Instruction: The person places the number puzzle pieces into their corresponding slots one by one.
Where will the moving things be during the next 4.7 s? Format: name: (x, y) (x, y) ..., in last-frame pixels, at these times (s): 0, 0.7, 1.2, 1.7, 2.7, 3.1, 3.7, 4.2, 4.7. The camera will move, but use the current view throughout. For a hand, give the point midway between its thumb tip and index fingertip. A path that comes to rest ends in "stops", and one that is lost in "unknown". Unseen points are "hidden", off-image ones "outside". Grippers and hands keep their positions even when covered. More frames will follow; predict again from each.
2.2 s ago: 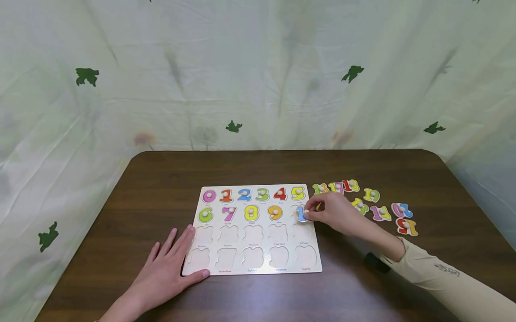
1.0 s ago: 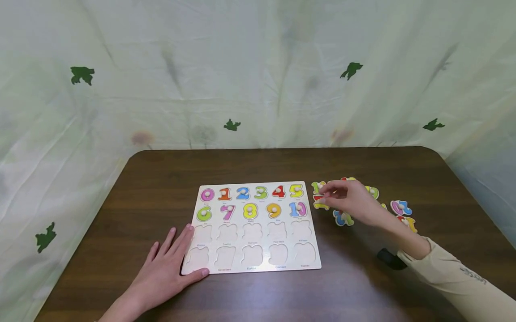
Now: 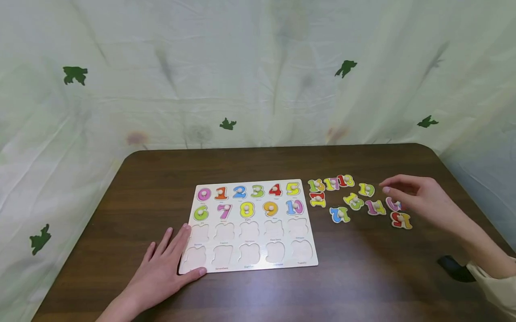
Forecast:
yellow and red number 11 piece: (318, 199) (318, 199) (318, 202) (318, 201) (230, 228) (201, 234) stops
right hand: (373, 191) (330, 194) (309, 200) (310, 201) (224, 230) (195, 234) (192, 234) (208, 226) (245, 215)

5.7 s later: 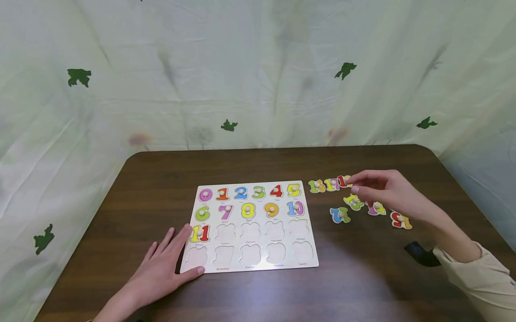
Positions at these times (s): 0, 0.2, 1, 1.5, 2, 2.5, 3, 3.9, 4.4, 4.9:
green and blue number 12 piece: (340, 215) (340, 215) (338, 217) (338, 216) (325, 218) (285, 225) (237, 231) (225, 232) stops
right hand: (343, 189) (353, 194) (332, 218) (330, 218) (317, 218) (279, 226) (232, 232) (218, 233) (220, 224) (258, 217)

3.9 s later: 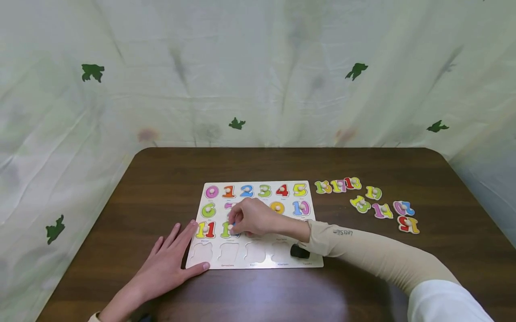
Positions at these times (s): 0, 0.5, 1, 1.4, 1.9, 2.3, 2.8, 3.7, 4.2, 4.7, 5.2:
yellow and green number 13 piece: (360, 204) (360, 204) (360, 204) (360, 204) (360, 204) (360, 205) (351, 203) (275, 223) (256, 230) stops
right hand: (224, 230) (226, 221) (265, 216) (311, 207) (357, 201) (354, 204) (343, 203) (269, 225) (251, 230) (248, 227) (256, 223)

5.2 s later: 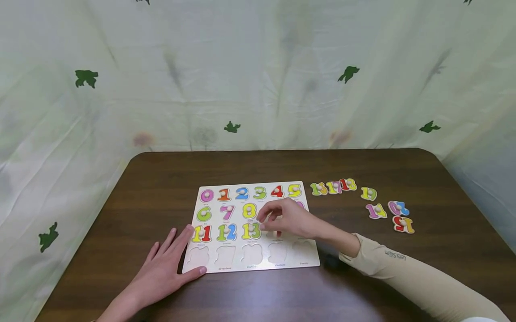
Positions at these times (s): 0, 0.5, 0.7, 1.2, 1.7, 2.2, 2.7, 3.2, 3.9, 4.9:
pink and yellow number 14 piece: (376, 211) (376, 211) (376, 211) (376, 211) (376, 211) (376, 212) (356, 214) (319, 218) (277, 229) (276, 228)
right hand: (252, 225) (278, 230) (304, 222) (365, 200) (372, 208) (368, 212) (351, 215) (312, 220) (270, 231) (268, 230)

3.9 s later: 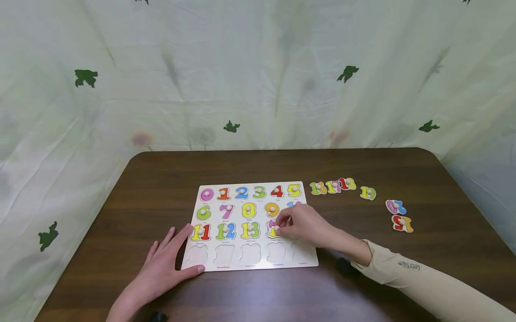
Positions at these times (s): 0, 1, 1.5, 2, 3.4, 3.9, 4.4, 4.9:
right hand: (269, 231) (268, 230) (267, 228) (265, 229) (274, 225) (310, 219) (356, 200) (393, 220)

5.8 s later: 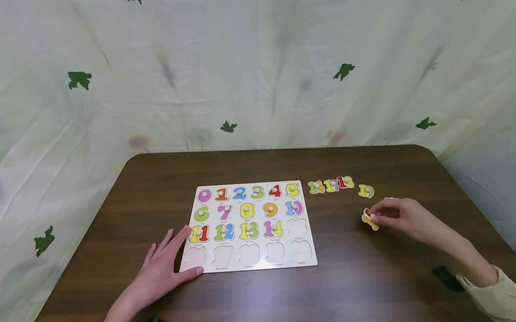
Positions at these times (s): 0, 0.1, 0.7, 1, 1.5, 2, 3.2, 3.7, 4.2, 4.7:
orange and red number 15 piece: (371, 218) (359, 218) (303, 226) (296, 226) stops
green and orange number 16 piece: (316, 187) (316, 187) (316, 187) (316, 187) (316, 187) (316, 187) (316, 187) (309, 185) (265, 217) (226, 247)
right hand: (363, 220) (352, 220) (296, 229) (290, 228) (290, 229) (302, 200) (309, 187) (300, 187) (260, 218) (219, 249)

